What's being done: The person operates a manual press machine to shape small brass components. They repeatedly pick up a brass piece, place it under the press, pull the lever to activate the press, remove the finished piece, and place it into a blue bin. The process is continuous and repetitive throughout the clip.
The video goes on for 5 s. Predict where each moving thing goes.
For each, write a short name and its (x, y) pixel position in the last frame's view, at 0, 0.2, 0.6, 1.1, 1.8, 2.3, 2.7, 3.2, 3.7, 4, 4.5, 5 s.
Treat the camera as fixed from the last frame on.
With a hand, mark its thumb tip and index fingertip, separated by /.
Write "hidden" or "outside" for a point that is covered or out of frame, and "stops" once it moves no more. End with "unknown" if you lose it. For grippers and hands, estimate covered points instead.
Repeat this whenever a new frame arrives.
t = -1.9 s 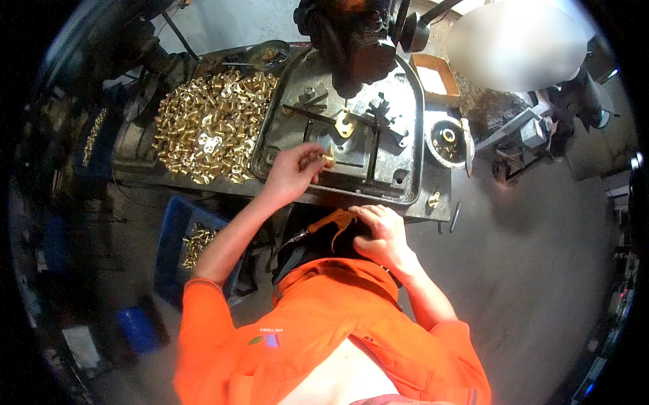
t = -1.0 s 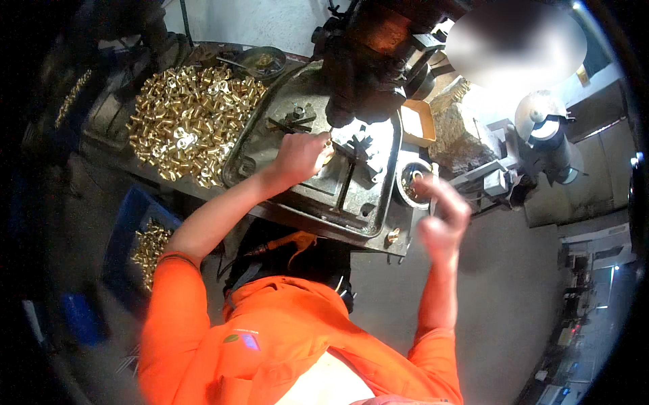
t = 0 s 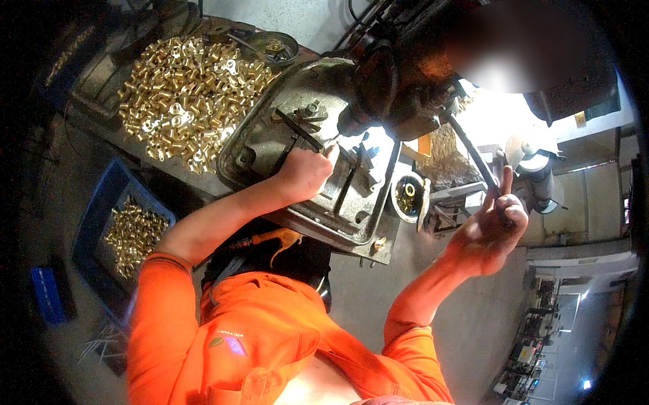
metal press lever: (476, 160) (473, 161) (460, 167) (443, 170) (425, 167) (423, 166) (432, 169) (448, 170) (468, 168) (482, 165) (491, 99) (497, 100)
left hand: (326, 176)/(333, 150) (320, 174)/(322, 164) (326, 174)/(329, 152) (326, 172)/(330, 144) (326, 173)/(329, 148) (328, 173)/(329, 153) (328, 173)/(320, 163) (329, 174)/(316, 169) (329, 174)/(323, 158) (332, 174)/(317, 168) (326, 154)/(325, 140) (328, 150)/(322, 143)
right hand: (508, 220)/(507, 213) (501, 223)/(499, 213) (474, 225)/(472, 222) (443, 232)/(440, 225) (403, 226)/(409, 213) (404, 233)/(408, 210) (420, 245)/(422, 219) (436, 247)/(448, 218) (460, 211)/(477, 220) (485, 188)/(502, 212) (519, 109)/(525, 104) (419, 230)/(419, 213)

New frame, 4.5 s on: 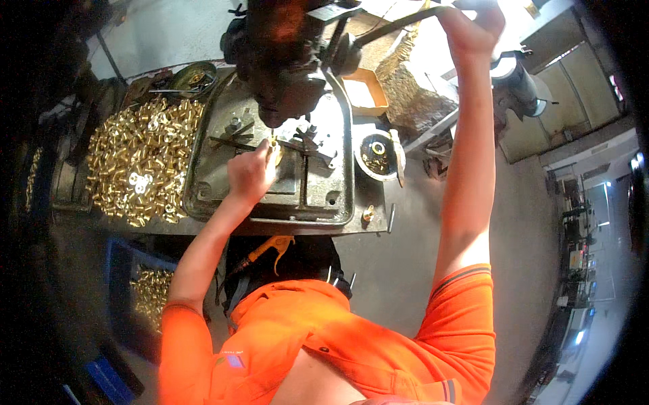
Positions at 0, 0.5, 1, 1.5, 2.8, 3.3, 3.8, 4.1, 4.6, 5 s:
small flanged brass piece: (274, 148) (266, 147) (226, 191) hidden hidden hidden hidden hidden hidden hidden
small flanged brass piece: hidden hidden hidden hidden hidden hidden hidden (185, 159) (274, 229) (279, 226)
long narrow hand brush: (399, 158) (395, 154) (419, 139) (311, 163) (401, 151) (393, 155) stops
left hand: (272, 154)/(266, 142) (271, 150)/(264, 146) (220, 191)/(217, 187) (136, 262)/(134, 263) (170, 199)/(164, 190) (185, 180)/(181, 169) (187, 166)/(186, 161) (184, 163)/(183, 157) (273, 244)/(271, 238) (276, 234)/(272, 230)
right hand: (434, 14)/(439, 6) (402, 182)/(395, 165) (436, 174)/(427, 161) (336, 203)/(321, 176) (394, 171)/(398, 167) (400, 182)/(405, 171) (406, 204)/(406, 194) (381, 222)/(377, 208) (298, 246)/(270, 216) (294, 248)/(271, 215)

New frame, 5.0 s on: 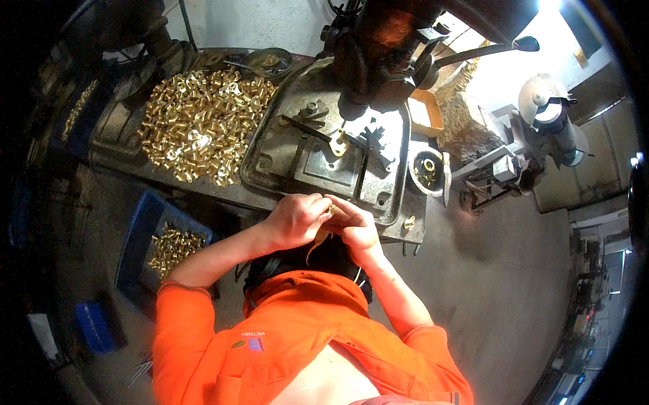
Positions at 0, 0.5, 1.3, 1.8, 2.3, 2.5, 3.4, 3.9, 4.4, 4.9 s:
small flanged brass piece: (333, 211) (325, 201) (318, 192) (322, 175) (339, 141) (339, 141) (345, 140) (343, 141) stops
metal press lever: (485, 51) (485, 51) (485, 51) (485, 51) (485, 51) (485, 51) (485, 51) (485, 54) (469, 100) (460, 113)
left hand: (327, 218)/(324, 212) (311, 197)/(323, 197) (305, 188)/(317, 193) (318, 170)/(321, 172) (342, 142)/(337, 137) (345, 141)/(339, 138) (348, 147)/(336, 140) (347, 163)/(341, 146) (347, 165)/(343, 136) (334, 162)/(340, 135)
right hand: (341, 235)/(327, 199) (347, 238)/(346, 192) (338, 243)/(335, 193) (350, 238)/(349, 204) (371, 241)/(368, 215) (377, 236)/(375, 210) (452, 186)/(443, 159) (548, 47)/(531, 24) (533, 140)/(524, 143) (504, 170)/(500, 171)

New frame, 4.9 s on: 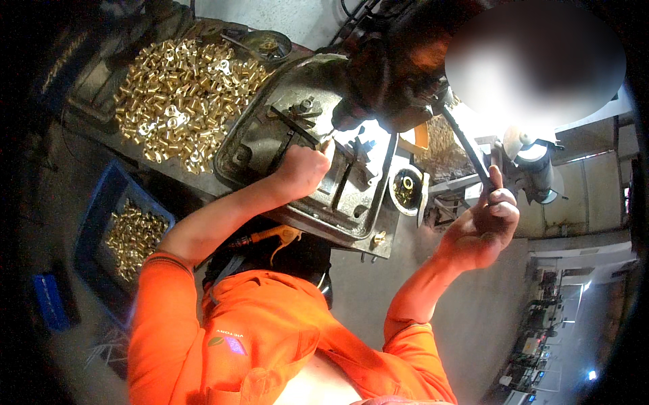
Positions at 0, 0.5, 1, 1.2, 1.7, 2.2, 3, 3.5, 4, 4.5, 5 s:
metal press lever: (471, 154) (455, 164) (438, 163) (432, 163) (420, 161) (427, 163) (451, 167) (475, 163) (490, 136) (498, 92) (496, 87)
left hand: (316, 165)/(328, 138) (315, 166)/(327, 138) (315, 164)/(324, 142) (314, 164)/(316, 156) (316, 165)/(319, 155) (312, 166)/(318, 153) (315, 163)/(325, 139) (317, 166)/(313, 165) (330, 160)/(326, 151) (330, 154)/(328, 145) (148, 215)/(142, 211)
right hand: (496, 216)/(492, 215) (456, 225)/(451, 222) (421, 227)/(423, 223) (412, 231)/(415, 221) (397, 225)/(396, 207) (405, 235)/(404, 213) (439, 233)/(447, 209) (469, 194)/(482, 213) (514, 151)/(525, 174) (529, 81)/(538, 74) (527, 77)/(530, 71)

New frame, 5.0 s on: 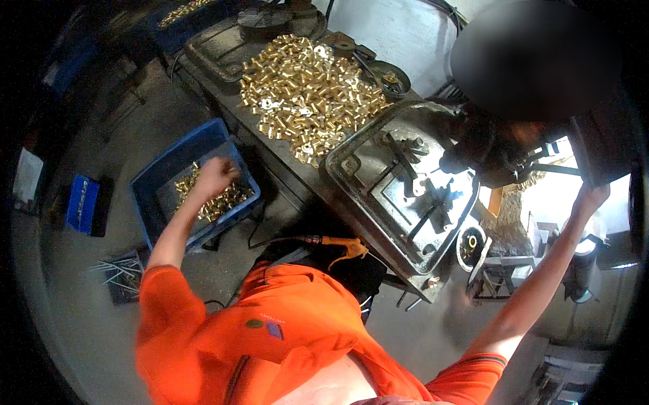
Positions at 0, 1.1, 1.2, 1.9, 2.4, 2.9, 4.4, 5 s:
small flanged brass piece: hidden hidden hidden (368, 247) (364, 237) (362, 230) (420, 182) (420, 185)
metal press lever: (566, 171) (559, 164) (556, 159) hidden hidden hidden hidden (553, 203)
left hand: (236, 178)/(231, 173) (288, 123)/(282, 132) (285, 123)/(283, 130) (366, 236)/(371, 244) (355, 227)/(365, 231) (353, 218)/(360, 228) (418, 195)/(422, 184) (405, 198)/(417, 182)
right hand: (592, 166)/(595, 161) (585, 165)/(589, 158) (581, 163)/(590, 154) (356, 280)/(383, 243) (353, 284)/(384, 243) (358, 282)/(384, 241) (519, 251)/(531, 222) (588, 245)/(588, 237)

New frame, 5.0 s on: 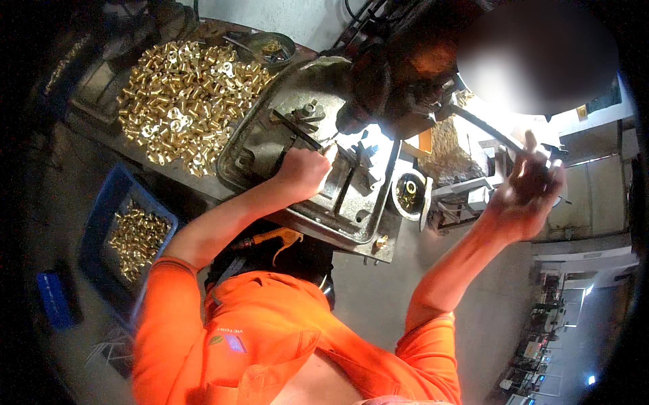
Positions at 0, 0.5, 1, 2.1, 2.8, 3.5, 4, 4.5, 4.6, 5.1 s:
metal press lever: (493, 133) (473, 156) (458, 163) (427, 164) (423, 164) (444, 168) (463, 169) (488, 160) (493, 155) (488, 95)
left hand: (318, 170)/(325, 149) (317, 167)/(327, 143) (317, 167)/(330, 146) (316, 169)/(317, 166) (316, 168)/(322, 156) (317, 168)/(318, 165) (319, 163)/(319, 159) (325, 164)/(329, 148) (325, 164)/(330, 148) (330, 150)/(324, 144)
right hand: (550, 174)/(547, 165) (501, 224)/(502, 220) (476, 227)/(471, 233) (406, 228)/(410, 227) (404, 228)/(404, 221) (424, 244)/(431, 222) (454, 210)/(465, 227) (490, 183)/(503, 203) (501, 174)/(512, 194) (527, 97)/(536, 104)

